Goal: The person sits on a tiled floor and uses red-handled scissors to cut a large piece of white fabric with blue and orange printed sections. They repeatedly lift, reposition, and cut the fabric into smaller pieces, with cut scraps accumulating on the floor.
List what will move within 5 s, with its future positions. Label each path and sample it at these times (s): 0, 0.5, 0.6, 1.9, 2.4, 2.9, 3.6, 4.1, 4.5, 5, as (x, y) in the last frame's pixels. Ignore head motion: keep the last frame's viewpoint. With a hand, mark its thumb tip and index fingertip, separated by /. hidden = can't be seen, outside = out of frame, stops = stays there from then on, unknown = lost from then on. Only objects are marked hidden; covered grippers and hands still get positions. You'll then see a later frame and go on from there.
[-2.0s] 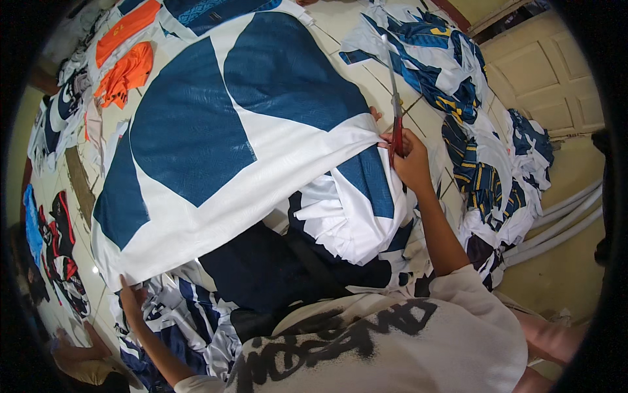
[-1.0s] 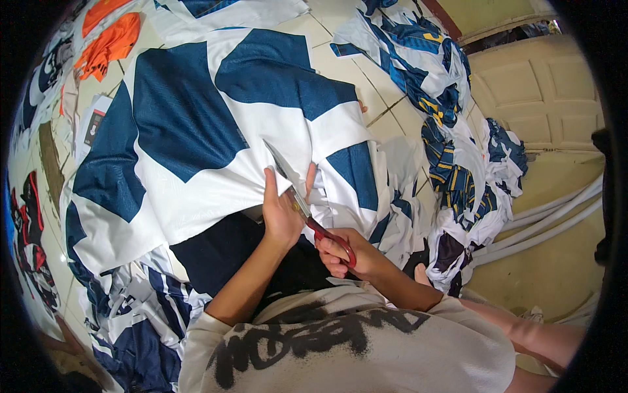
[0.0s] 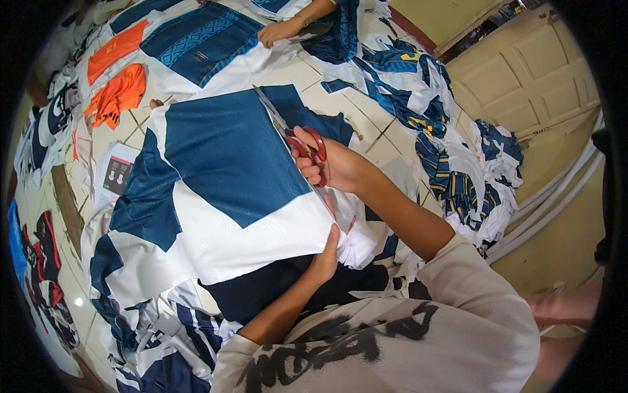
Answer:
red-handled scissors: (287, 135) (292, 108) (293, 107) (298, 277) (431, 164) (536, 122) (483, 76) (383, 140) (367, 233) (342, 246)
large white fabric with blue and orange panels: (226, 187) (240, 184) (240, 183) (234, 209) (220, 210) (226, 296) (208, 132) (225, 177) (234, 177) (239, 180)
left hand: (331, 225)/(336, 211) (363, 246)/(360, 217) (364, 247)/(363, 219) (381, 275)/(389, 255) (186, 253)/(190, 236) (75, 364)/(70, 351) unknown
right hand: (296, 128)/(299, 155) (301, 101)/(302, 126) (301, 99)/(302, 123) (342, 277)/(326, 259) (424, 182)/(423, 168) (510, 122)/(512, 119) (444, 80)/(444, 74) (374, 171)/(380, 161) (405, 244)/(381, 258) (384, 265)/(353, 283)

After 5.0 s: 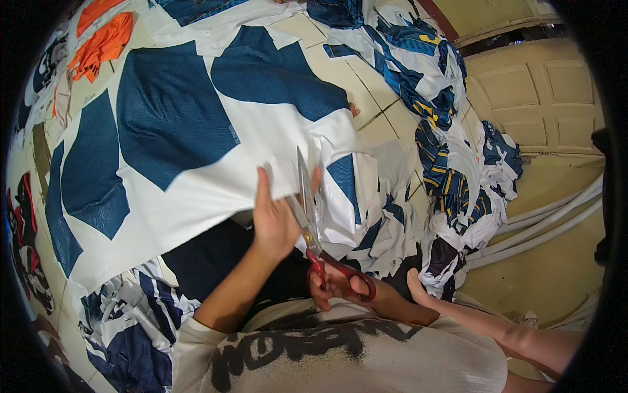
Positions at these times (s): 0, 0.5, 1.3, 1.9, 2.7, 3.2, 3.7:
red-handled scissors: (311, 242) (294, 191) (248, 99) (254, 58) (297, 14) (257, 258) (511, 82)
large white fabric with blue and orange panels: (201, 147) (195, 157) (172, 168) (181, 168) (197, 175) (173, 190) (216, 169)
left hand: (256, 166)/(298, 154) (280, 198)/(316, 189) (326, 230)/(317, 190) (353, 265)/(362, 226) (363, 301)/(382, 277) (366, 288)/(374, 253) (52, 254)/(52, 230)
right hand: (356, 275)/(318, 284) (320, 212)/(320, 230) (266, 97)/(269, 133) (265, 53)/(264, 85) (294, 23)/(293, 46) (315, 275)/(297, 252) (474, 101)/(483, 82)

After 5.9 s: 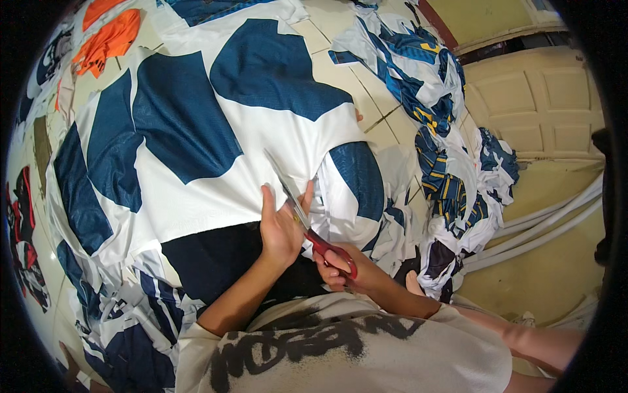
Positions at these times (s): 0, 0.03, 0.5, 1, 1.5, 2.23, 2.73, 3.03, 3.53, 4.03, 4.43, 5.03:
red-handled scissors: (303, 219) (301, 217) (287, 181) (269, 120) (275, 84) (299, 25) (257, 256) (416, 163) (540, 162) (519, 37) (471, 91) (394, 107)
large white fabric with blue and orange panels: (201, 147) (200, 148) (192, 149) (183, 160) (188, 164) (205, 156) (186, 187) (189, 191) (186, 304) (98, 137) (144, 128) (195, 137)
left hand: (258, 182)/(295, 173) (262, 184)/(299, 178) (280, 200)/(315, 207) (316, 219)/(323, 196) (348, 251)/(361, 220) (360, 284)/(374, 265) (347, 258)/(360, 244) (303, 235)/(305, 217) unknown
right hand: (324, 254)/(321, 266) (319, 251)/(320, 263) (311, 195)/(314, 219) (296, 124)/(291, 158) (292, 84)/(285, 117) (313, 22)/(301, 48) (305, 276)/(292, 252) (407, 184)/(409, 161) (527, 152)/(530, 151) (511, 30)/(511, 30) (457, 89)/(457, 85) (372, 137)/(377, 130)

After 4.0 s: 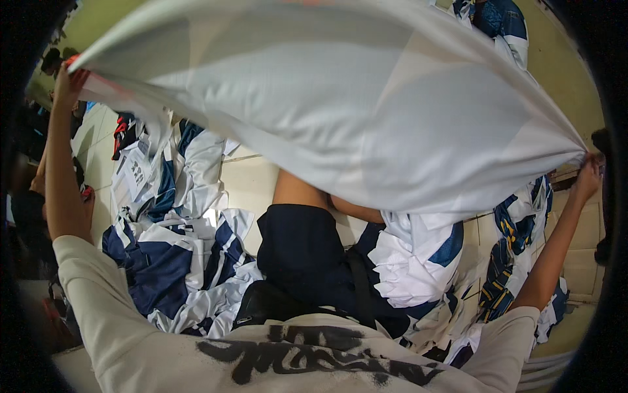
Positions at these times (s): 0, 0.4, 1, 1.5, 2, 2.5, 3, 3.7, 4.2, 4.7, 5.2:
red-handled scissors: (595, 161) (548, 209) (488, 203) (433, 260) (412, 261) (419, 238) (433, 204) (446, 165) (451, 135) (361, 220) (473, 219)
large white fabric with blue and orange panels: (329, 103) (339, 123) (348, 155) (370, 147) (370, 151) (339, 158) (327, 174) (338, 177) (344, 176) (322, 182) (319, 171)
left hand: (67, 64)/(77, 61) (94, 151)/(95, 136) (366, 218)/(367, 234) (408, 171)/(415, 174) (403, 174)/(428, 180) (396, 227)/(418, 230) (412, 266)/(428, 266) (427, 303)/(443, 282) (423, 325)/(444, 315) (422, 325)/(434, 312) (344, 222)/(370, 224)
right hand: (590, 154)/(591, 154) (538, 205)/(539, 202) (466, 220)/(471, 217) (448, 296)/(418, 301) (425, 295)/(398, 303) (426, 260)/(411, 276) (448, 222)/(436, 245) (459, 172)/(444, 195) (457, 142)/(449, 160) (376, 269)/(386, 251) (462, 245)/(466, 228)

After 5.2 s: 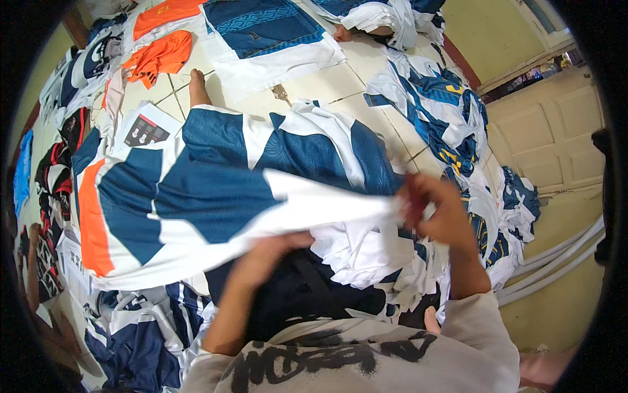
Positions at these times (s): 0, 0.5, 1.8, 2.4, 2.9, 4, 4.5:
red-handled scissors: (408, 182) (514, 42) (352, 277) (345, 235) (344, 189) (356, 127) (371, 89)
large white fabric with blue and orange panels: (216, 201) (224, 59) (259, 162) (249, 173) (230, 195) (243, 203) (250, 198)
right hand: (405, 214)/(403, 193) (488, 40)/(494, 40) (385, 304)/(361, 313) (364, 261)/(359, 273) (366, 206)/(361, 228) (368, 122)/(359, 149) (381, 88)/(367, 110)

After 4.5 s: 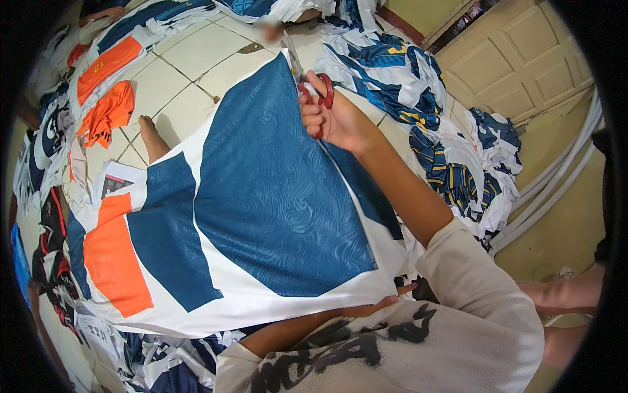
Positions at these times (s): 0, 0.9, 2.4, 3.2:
red-handled scissors: (300, 81) (381, 120) (356, 222) (315, 232)
large white fabric with blue and orange panels: (226, 221) (208, 214) (200, 208) (220, 210)
left hand: (396, 305)/(410, 284) (172, 280)/(187, 246) (250, 205)/(258, 201) (291, 235)/(319, 217)
right hand: (310, 76)/(303, 102) (386, 155)/(381, 145) (413, 236)/(377, 246) (336, 248)/(341, 262)

